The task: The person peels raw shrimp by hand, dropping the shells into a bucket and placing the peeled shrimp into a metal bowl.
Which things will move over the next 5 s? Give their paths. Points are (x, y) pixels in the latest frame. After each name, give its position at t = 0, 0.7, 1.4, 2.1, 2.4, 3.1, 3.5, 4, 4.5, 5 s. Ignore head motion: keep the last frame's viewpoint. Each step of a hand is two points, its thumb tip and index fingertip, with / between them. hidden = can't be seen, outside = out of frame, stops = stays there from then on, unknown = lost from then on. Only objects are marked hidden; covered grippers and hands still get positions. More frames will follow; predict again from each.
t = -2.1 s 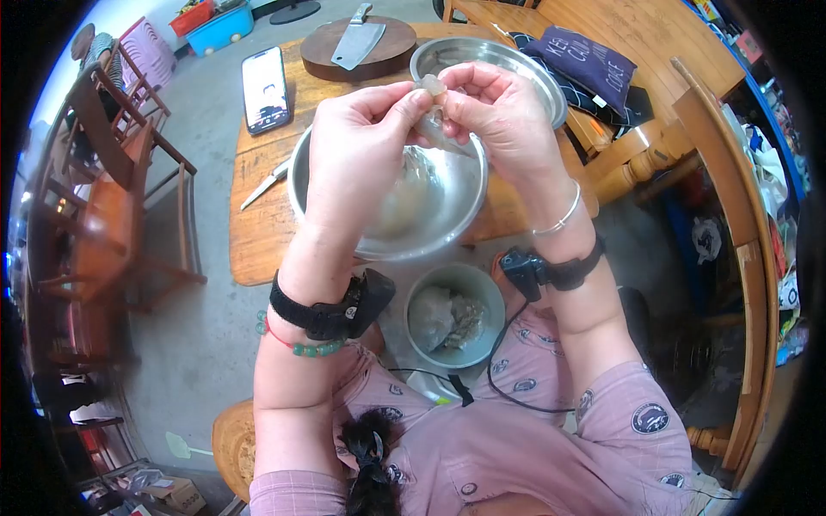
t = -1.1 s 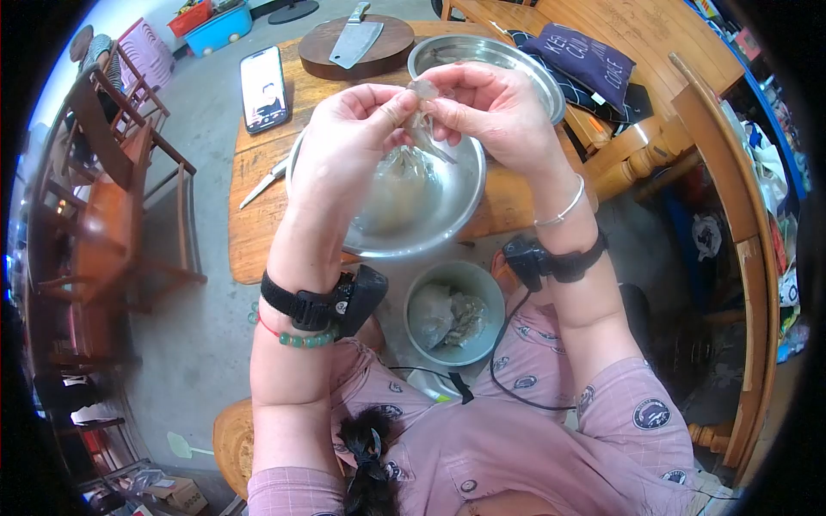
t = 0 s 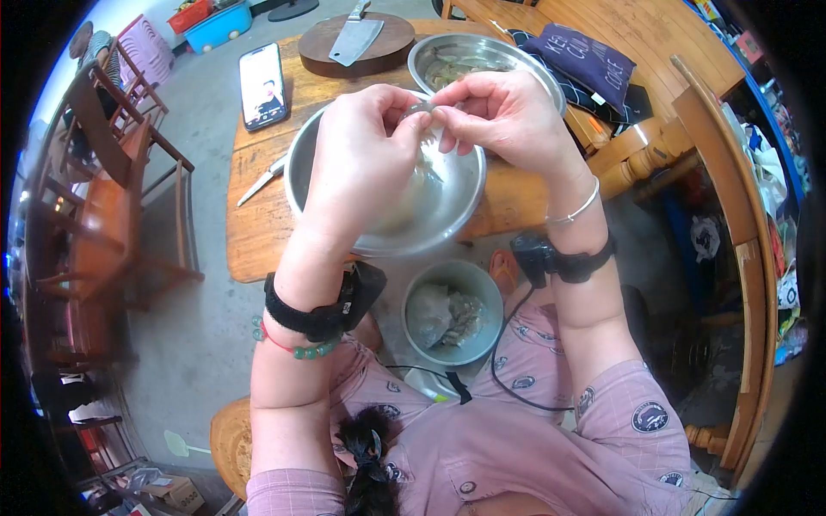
raw grey shrimp: (425, 119) (427, 113) (437, 115) (434, 121) (439, 119) (422, 103) (398, 121) (403, 134) (418, 132) (409, 129)
left hand: (420, 113)/(416, 110) (420, 101)/(415, 100) (428, 109)/(426, 101) (424, 106)/(425, 106) (432, 112)/(435, 107) (412, 98)/(412, 91) (399, 86)/(401, 76) (413, 89)/(417, 88) (428, 90)/(436, 89) (417, 89)/(424, 87)
right hand: (441, 112)/(432, 111) (444, 108)/(433, 101) (447, 103)/(440, 105) (450, 114)/(441, 113) (447, 113)/(445, 109) (441, 87)/(439, 83) (482, 238)/(474, 230) (512, 293)/(496, 283) (516, 284)/(508, 278) (507, 282)/(498, 278)

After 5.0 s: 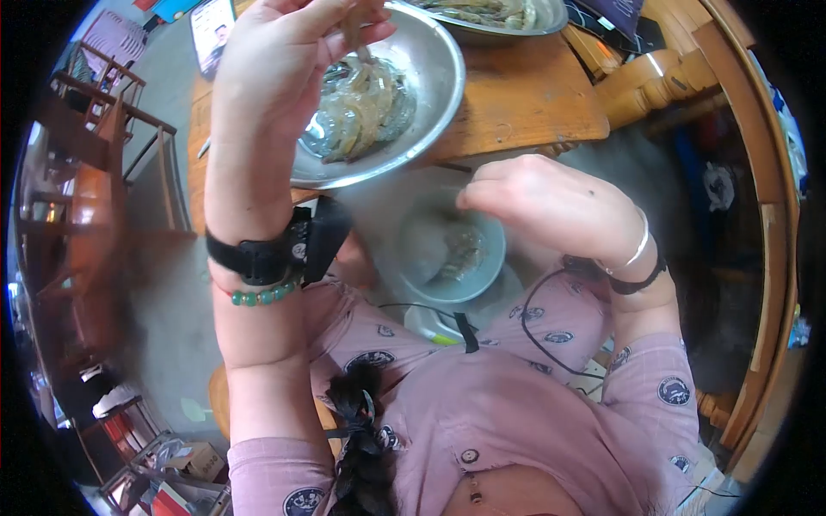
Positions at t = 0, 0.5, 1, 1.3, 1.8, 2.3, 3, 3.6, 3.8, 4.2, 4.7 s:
raw grey shrimp: (352, 26) outside outside outside outside outside outside outside outside outside outside
right hand: (502, 212)/(491, 206) (494, 228)/(488, 215) (487, 188)/(480, 166) outside outside outside outside outside outside outside outside

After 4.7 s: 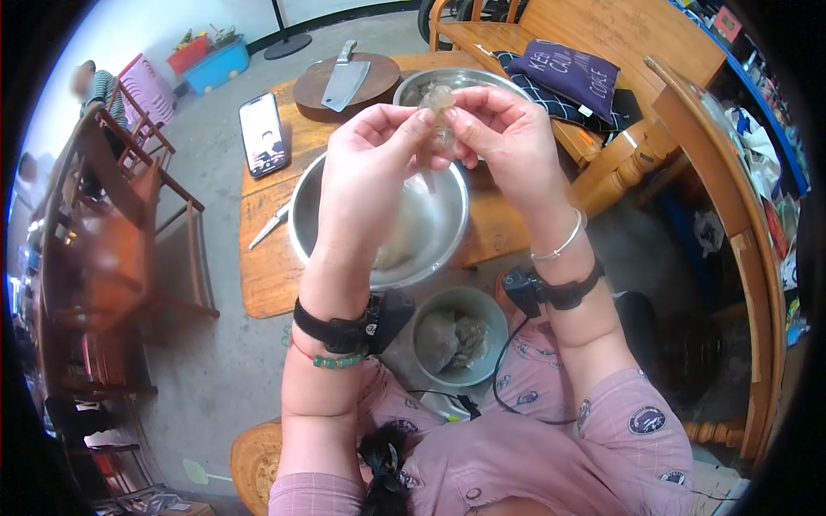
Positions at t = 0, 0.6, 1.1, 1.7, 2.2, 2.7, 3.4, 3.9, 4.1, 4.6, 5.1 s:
raw grey shrimp: (439, 111) (446, 121) (444, 140) (427, 133) (442, 128) (414, 116) (424, 128) (411, 117) (414, 121) (417, 124) (433, 150)
left hand: (426, 111)/(429, 113) (426, 116)/(436, 125) (429, 138)/(432, 145) (415, 125)/(412, 125) (426, 124)/(415, 116) (391, 108)/(395, 106) (400, 118)/(395, 96) (383, 112)/(383, 90) (389, 115)/(388, 91) (395, 116)/(392, 88) (409, 130)/(407, 104)
right hand: (449, 113)/(439, 101) (451, 126)/(454, 114) (471, 128)/(475, 121) (458, 152)/(459, 148) (466, 149)/(476, 147) (497, 248)/(497, 238) (513, 296)/(516, 283) (522, 304)/(518, 297) (523, 312)/(518, 304) (519, 308)/(522, 292) (505, 271)/(508, 254)

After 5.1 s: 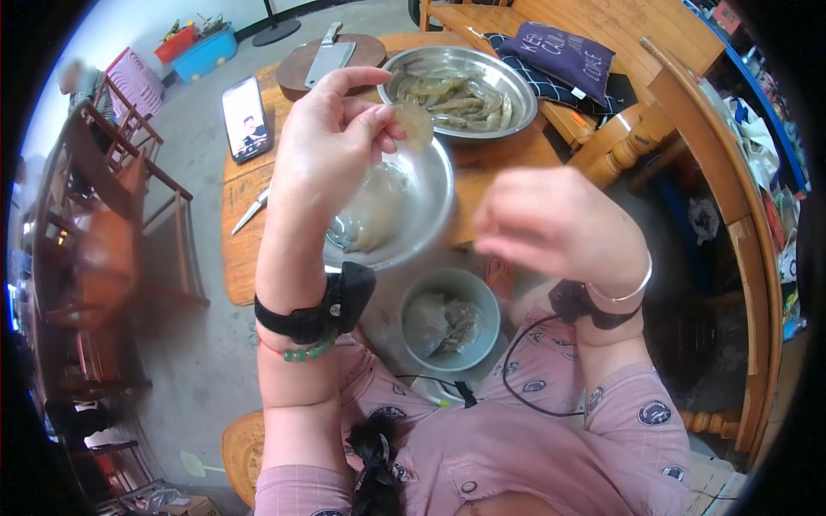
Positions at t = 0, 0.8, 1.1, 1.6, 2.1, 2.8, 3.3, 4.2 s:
raw grey shrimp: (413, 124) (382, 114) (376, 121) (386, 116) (379, 118) (365, 111) (375, 119) (387, 118)
left hand: (387, 103)/(386, 77) (373, 101)/(374, 93) (364, 108)/(367, 114) (370, 109)/(374, 117) (371, 111)/(379, 124) (359, 95)/(370, 106) (374, 116)/(370, 116) (378, 110)/(373, 106)
right hand: (490, 251)/(494, 233) (392, 120)/(393, 100) (386, 119)/(385, 96) (386, 122)/(388, 101) (388, 120)/(384, 106) (381, 123)/(375, 100) (382, 125)/(391, 115) (393, 123)/(386, 98)

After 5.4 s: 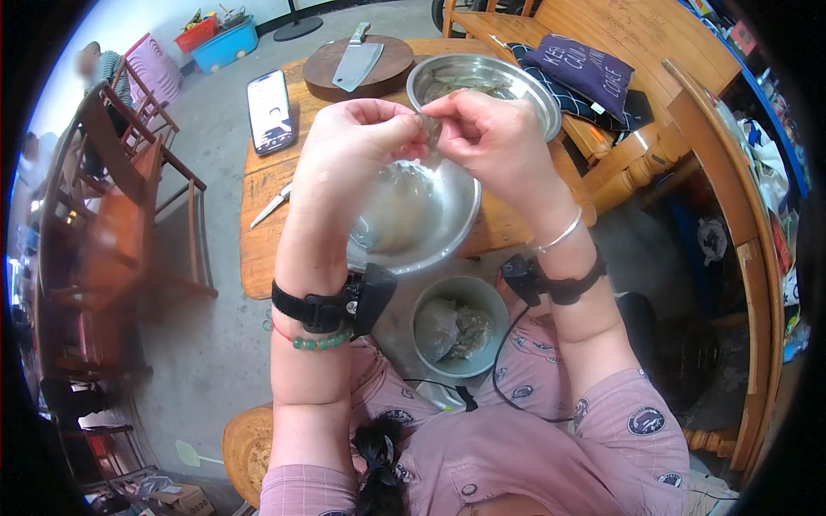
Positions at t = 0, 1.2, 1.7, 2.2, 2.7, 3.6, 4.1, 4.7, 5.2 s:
raw grey shrimp: (429, 130) (450, 95) (454, 91) (463, 87) (461, 85) (458, 85) (465, 84) (459, 92) (436, 90)
left hand: (419, 115)/(415, 118) (420, 85)/(411, 74) (420, 89)/(416, 87) (435, 95)/(425, 94) (436, 103)/(432, 98) (439, 109)/(436, 115) (449, 95)/(446, 75) (430, 85)/(451, 82) (405, 76)/(424, 62)
right hand: (445, 121)/(439, 110) (445, 143)/(423, 147) (464, 94)/(442, 87) (459, 88)/(439, 81) (458, 96)/(439, 94) (463, 87)/(448, 98) (463, 94)/(442, 101) (454, 109)/(451, 102) (436, 116)/(420, 111)

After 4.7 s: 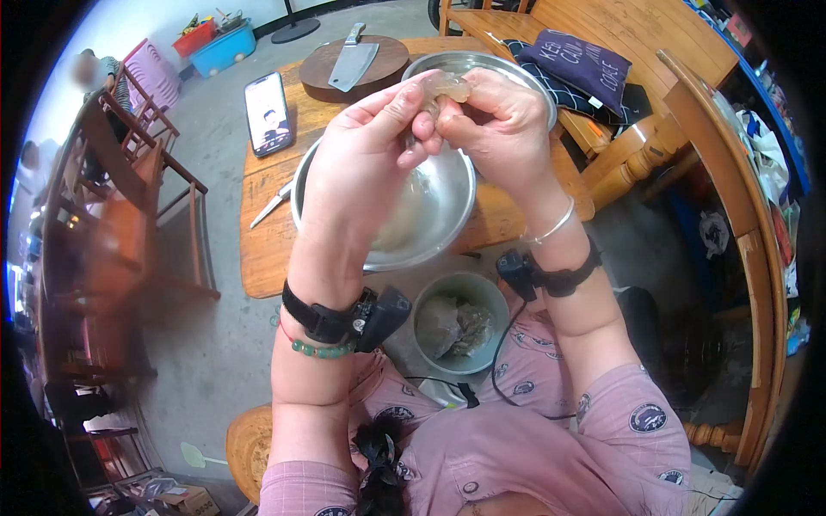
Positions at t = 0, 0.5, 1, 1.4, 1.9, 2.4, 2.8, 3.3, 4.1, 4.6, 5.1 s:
raw grey shrimp: (445, 88) (422, 87) (441, 90) (446, 90) (438, 113) (397, 88) (413, 85) (440, 88) (482, 114) (454, 150) (405, 132)
left hand: (415, 82)/(437, 78) (390, 74)/(410, 60) (415, 89)/(408, 96) (404, 82)/(414, 98) (416, 97)/(415, 105) (369, 79)/(376, 83) (379, 73)/(387, 79) (413, 93)/(423, 100) (440, 115)/(462, 144) (442, 144)/(443, 164) (393, 123)/(391, 132)
right hand: (441, 104)/(438, 97) (422, 112)/(407, 107) (434, 100)/(421, 99) (437, 98)/(440, 82) (458, 94)/(448, 78) (451, 141)/(437, 146) (423, 114)/(412, 123) (436, 103)/(428, 96) (464, 125)/(459, 104) (503, 142)/(482, 135) (488, 305)/(487, 295)

